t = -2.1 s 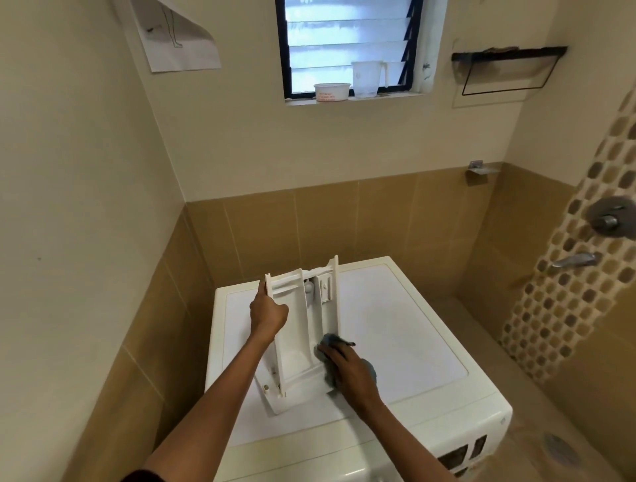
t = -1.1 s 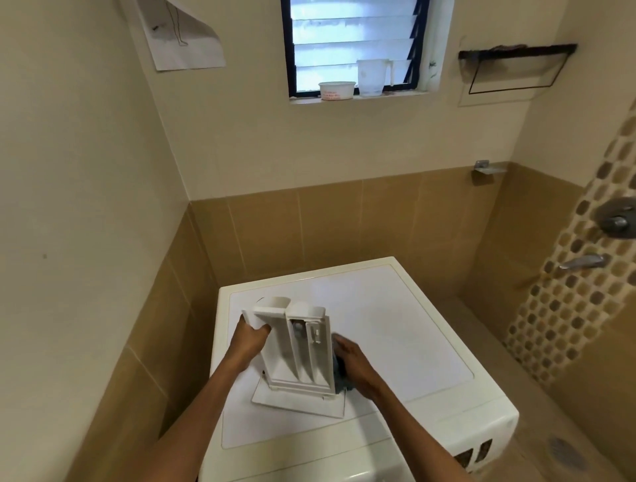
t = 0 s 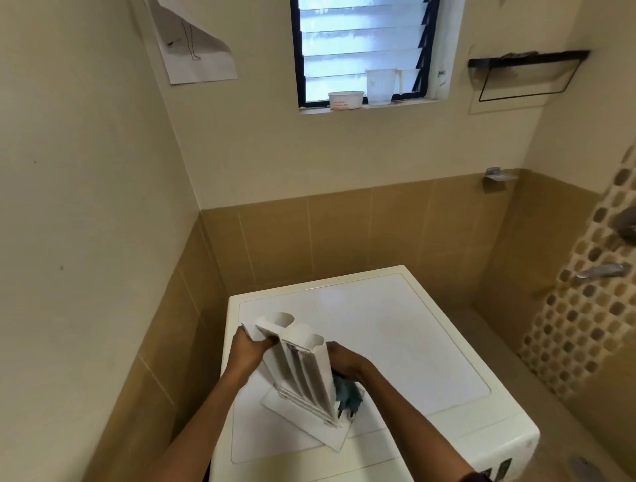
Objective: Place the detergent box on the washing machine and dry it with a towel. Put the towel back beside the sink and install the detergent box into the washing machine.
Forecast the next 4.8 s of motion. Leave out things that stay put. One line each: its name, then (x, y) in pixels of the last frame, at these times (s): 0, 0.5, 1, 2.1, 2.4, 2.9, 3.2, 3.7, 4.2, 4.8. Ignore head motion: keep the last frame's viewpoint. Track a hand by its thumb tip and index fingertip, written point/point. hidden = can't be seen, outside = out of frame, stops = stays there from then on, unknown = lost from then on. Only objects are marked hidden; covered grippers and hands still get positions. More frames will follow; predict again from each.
white detergent drawer: (301, 375) (296, 388) (296, 388) (296, 358) (306, 361) (302, 367) (301, 373) (309, 366) stops
blue towel: (347, 393) (341, 413) (330, 405) (360, 358) (368, 349) (375, 372) (389, 351) (386, 313) (403, 317) (445, 331)
left hand: (276, 337)/(266, 320) (274, 331)/(282, 327) (263, 312)/(274, 319) (295, 309)/(283, 287) (264, 345)/(246, 339) (245, 366)/(240, 379) (239, 369)/(234, 375) (291, 310)/(269, 300) (400, 270)/(404, 276) (450, 278)/(440, 264)
right hand: (313, 355)/(308, 362) (350, 387)/(331, 385) (329, 390)/(321, 386) (317, 312)/(329, 308) (330, 313)/(344, 326) (339, 322)/(356, 343) (372, 314)/(373, 317) (387, 269)/(374, 276) (460, 271)/(426, 284) (464, 323)/(462, 338)

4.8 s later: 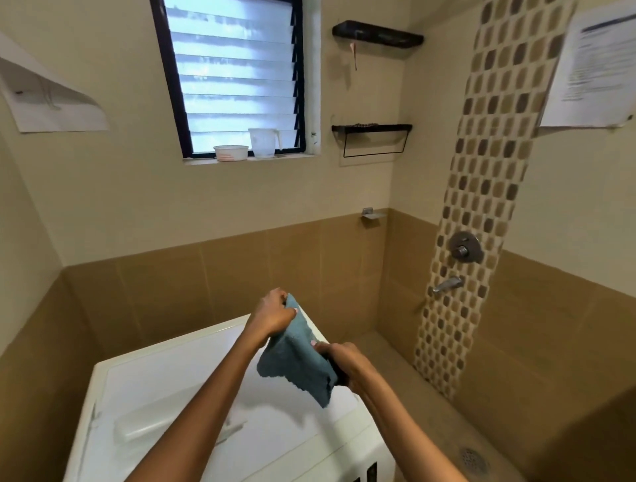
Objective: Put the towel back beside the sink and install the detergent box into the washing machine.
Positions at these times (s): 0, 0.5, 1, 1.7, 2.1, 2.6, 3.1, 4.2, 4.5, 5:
blue towel: (296, 355) (359, 326) (366, 305) (380, 302) (403, 314) (521, 334) outside outside outside outside
left hand: (294, 306)/(289, 295) (316, 311)/(312, 312) (321, 280)/(316, 296) (346, 290)/(326, 267) (365, 300)/(369, 288) (471, 304)/(472, 317) outside outside outside outside
right hand: (311, 344)/(315, 358) (370, 310)/(373, 318) (386, 283)/(382, 286) (399, 292)/(413, 285) (430, 311)/(425, 297) (552, 335)/(547, 339) outside outside outside outside

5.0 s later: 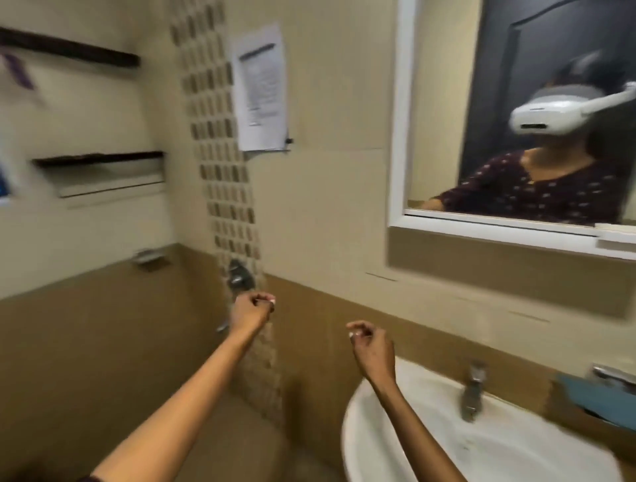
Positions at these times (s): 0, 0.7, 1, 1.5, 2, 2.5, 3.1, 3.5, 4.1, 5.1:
right hand: (358, 336)/(345, 330) outside outside outside unknown

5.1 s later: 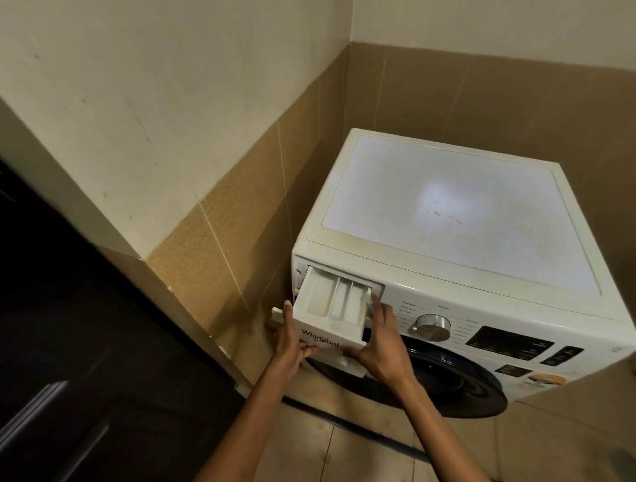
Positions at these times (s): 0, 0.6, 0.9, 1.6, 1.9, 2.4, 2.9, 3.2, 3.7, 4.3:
white detergent drawer: (331, 313) (333, 284) (334, 281) (335, 286) (330, 308) (334, 295) (337, 287) (335, 288) (327, 315) (327, 316)
left hand: (291, 305)/(298, 315) (309, 278)/(304, 280) (322, 280)/(304, 273) (322, 272)/(331, 279) (309, 311)/(316, 311) (319, 281)/(325, 284) (323, 271)/(331, 276) (323, 272)/(330, 279) (307, 318)/(314, 321) (306, 316)/(309, 314)
right hand: (337, 345)/(371, 288) (349, 313)/(386, 253) (349, 309)/(385, 256) (371, 244)/(369, 227) (371, 245)/(369, 229) (371, 247)/(362, 234) (371, 248)/(364, 237) stops

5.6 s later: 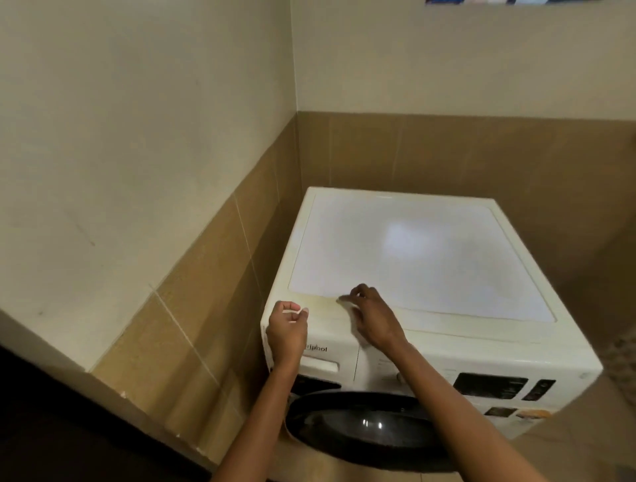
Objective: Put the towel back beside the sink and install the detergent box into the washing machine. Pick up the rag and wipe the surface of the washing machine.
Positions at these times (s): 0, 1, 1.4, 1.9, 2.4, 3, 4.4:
checkered rag: hidden outside outside outside outside outside (618, 31)
left hand: (305, 309)/(300, 310) outside outside outside outside outside outside
right hand: (353, 306)/(339, 295) outside outside outside outside outside outside

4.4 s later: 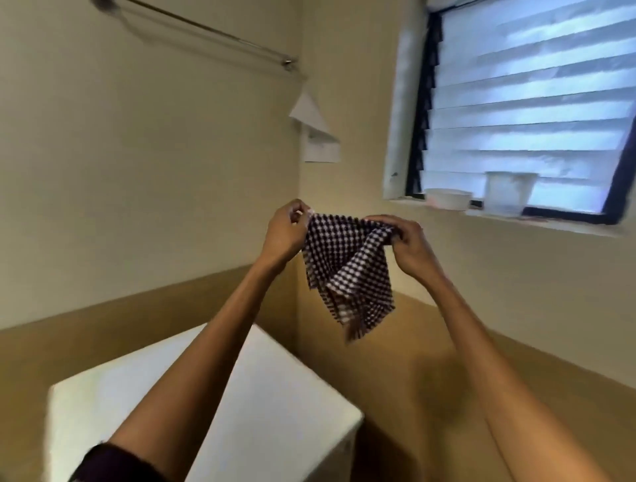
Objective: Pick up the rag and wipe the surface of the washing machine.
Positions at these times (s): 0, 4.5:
checkered rag: (350, 270) (45, 457)
left hand: (309, 210)/(314, 222) (68, 391)/(90, 383)
right hand: (393, 240)/(364, 221) (35, 453)/(57, 446)

